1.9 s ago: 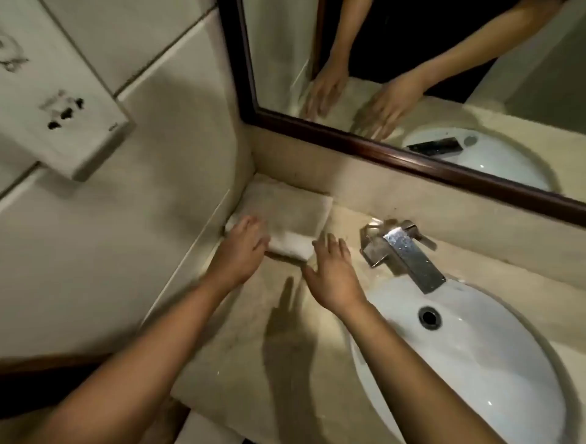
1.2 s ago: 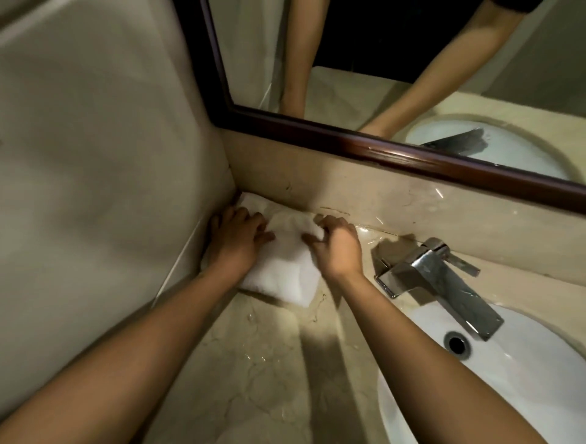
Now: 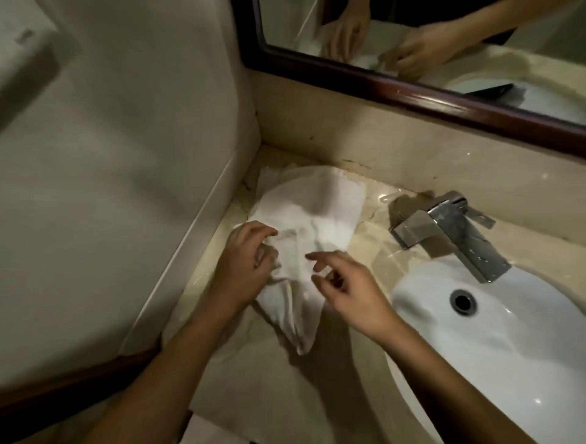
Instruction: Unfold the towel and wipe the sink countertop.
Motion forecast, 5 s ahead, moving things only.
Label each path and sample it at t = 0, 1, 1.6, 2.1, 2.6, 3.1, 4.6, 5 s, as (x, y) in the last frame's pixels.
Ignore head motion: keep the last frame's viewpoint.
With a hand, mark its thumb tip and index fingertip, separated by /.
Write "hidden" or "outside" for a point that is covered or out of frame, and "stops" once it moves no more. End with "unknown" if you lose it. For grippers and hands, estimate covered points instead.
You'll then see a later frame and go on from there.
white towel: (300, 243) (280, 241) (308, 221) (311, 263) (298, 276) (269, 249) (232, 298) (267, 335)
left hand: (273, 248)/(278, 234) (282, 251)/(265, 218) (298, 225)/(305, 192) (305, 277)/(309, 242) (293, 294)/(283, 254) (281, 286)/(255, 244) (225, 350)/(211, 317) (278, 394)/(254, 364)
right hand: (317, 276)/(306, 257) (281, 202)/(288, 173) (328, 194)/(348, 174) (338, 246)/(363, 225) (315, 246)/(337, 222) (278, 223)/(297, 193) (242, 291)/(244, 250) (276, 322)/(265, 281)

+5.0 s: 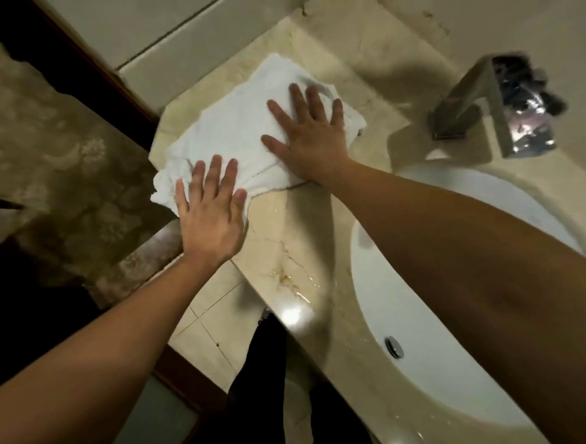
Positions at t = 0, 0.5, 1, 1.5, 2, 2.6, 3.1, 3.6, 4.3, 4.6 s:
white towel: (252, 136) (277, 190) (288, 214) (320, 273) (331, 285) (299, 243) (307, 271) (366, 373) outside outside
left hand: (238, 187)/(230, 161) (259, 221)/(254, 205) (288, 263)/(276, 227) (364, 327)/(327, 295) (353, 240)/(354, 203) (312, 223)/(337, 194) (324, 260)/(349, 226) (385, 368)/(396, 318) outside outside
right hand: (267, 136)/(275, 99) (278, 165)/(294, 129) (286, 196)/(289, 156) (310, 255)/(290, 226) (363, 320)/(392, 292) (276, 317)/(309, 278) (305, 361)/(306, 319) outside/(390, 426) outside outside

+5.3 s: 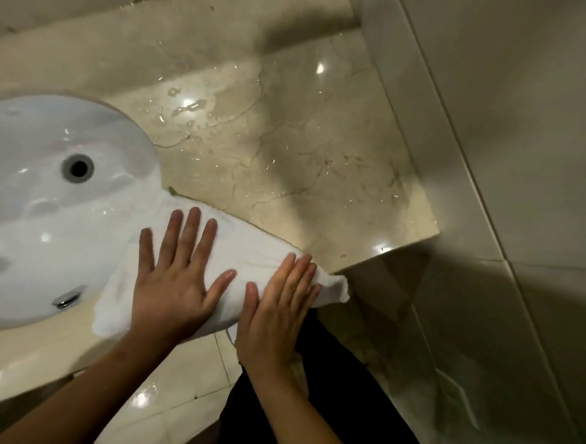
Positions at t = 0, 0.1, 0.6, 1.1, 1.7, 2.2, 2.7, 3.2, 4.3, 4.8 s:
white towel: (215, 270) (227, 265) (272, 259) (282, 250) (300, 224) (305, 208) (308, 181) (305, 135) (225, 112) (178, 143)
left hand: (227, 269)/(205, 220) (243, 264)/(218, 216) (280, 250)/(245, 207) (273, 246)/(240, 204) (275, 231)/(244, 194) (284, 229)/(265, 187) (308, 220)/(282, 176) (324, 187)/(307, 144) (274, 150)/(225, 121) (232, 180)/(180, 157)
right hand: (253, 281)/(296, 256) (273, 274)/(314, 250) (328, 262)/(384, 257) (344, 217)/(387, 205) (351, 190)/(393, 176) (347, 145)/(385, 120) (328, 97)/(353, 64) (299, 42)/(320, 7) (160, 53)/(152, 14) (102, 93)/(85, 50)

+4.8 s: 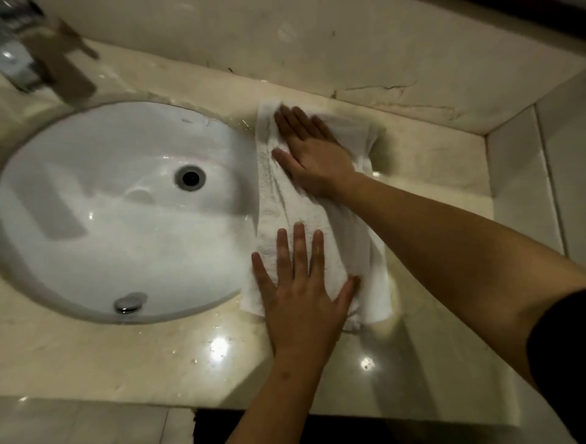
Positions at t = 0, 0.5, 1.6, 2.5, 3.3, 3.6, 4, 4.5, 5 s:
white towel: (316, 218) (332, 221) (405, 213) (360, 189) (395, 233) (398, 234) (408, 219) (411, 196) (386, 206)
left hand: (352, 277)/(314, 232) (362, 283)/(331, 239) (405, 217)/(391, 174) (369, 200)/(332, 166) (383, 218)/(381, 189) (386, 221)/(383, 191) (402, 205)/(406, 177) (409, 193)/(395, 165) (399, 218)/(358, 190)
right hand: (278, 150)/(282, 114) (321, 157)/(324, 126) (427, 154)/(457, 140) (353, 128)/(355, 106) (450, 201)/(470, 192) (441, 194)/(467, 180) (459, 178)/(486, 174) (443, 147)/(460, 135) (382, 143)/(387, 114)

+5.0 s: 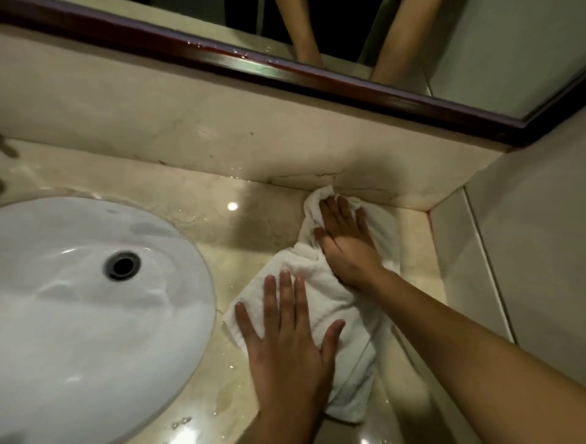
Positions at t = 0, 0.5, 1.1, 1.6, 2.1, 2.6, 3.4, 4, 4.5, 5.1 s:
white towel: (325, 298) (280, 287) (284, 279) (262, 246) (245, 217) (207, 183) (157, 180) (142, 179) (137, 175) (64, 160)
left hand: (334, 316)/(294, 281) (319, 349)/(274, 322) (270, 240)/(283, 213) (229, 220)/(243, 191) (179, 225)/(209, 189) (133, 164)/(138, 152) (100, 173)/(89, 183) (83, 163)/(95, 164) (77, 155)/(91, 148) outside/(5, 160)
right hand: (319, 227)/(324, 197) (224, 221)/(217, 190) (258, 297)/(296, 266) (255, 247)/(260, 214) (222, 258)/(258, 218) (206, 191)/(219, 173) (179, 175)/(185, 185) (154, 158)/(162, 173) (154, 200)/(166, 167) (80, 167)/(81, 149)

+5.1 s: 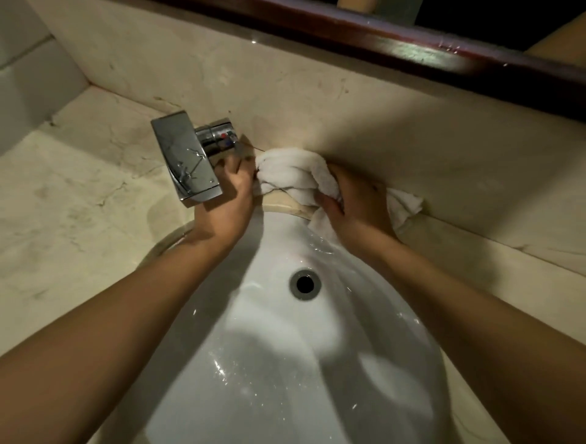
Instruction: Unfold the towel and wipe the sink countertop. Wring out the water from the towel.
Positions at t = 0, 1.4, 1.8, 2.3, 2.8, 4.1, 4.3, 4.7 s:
white towel: (304, 181) (297, 175) (300, 183) (291, 186) (481, 262) (537, 360) outside hidden
left hand: (250, 178)/(259, 173) (280, 164)/(262, 161) (266, 163)/(252, 170) (257, 174)/(243, 183) (461, 234)/(440, 220) (448, 367)/(502, 289) (483, 425)/(501, 322) unknown
right hand: (319, 192)/(319, 172) (304, 173)/(311, 181) (318, 174)/(321, 174) (305, 178)/(306, 181) (527, 281)/(511, 282) (573, 433)/(562, 383) outside unknown

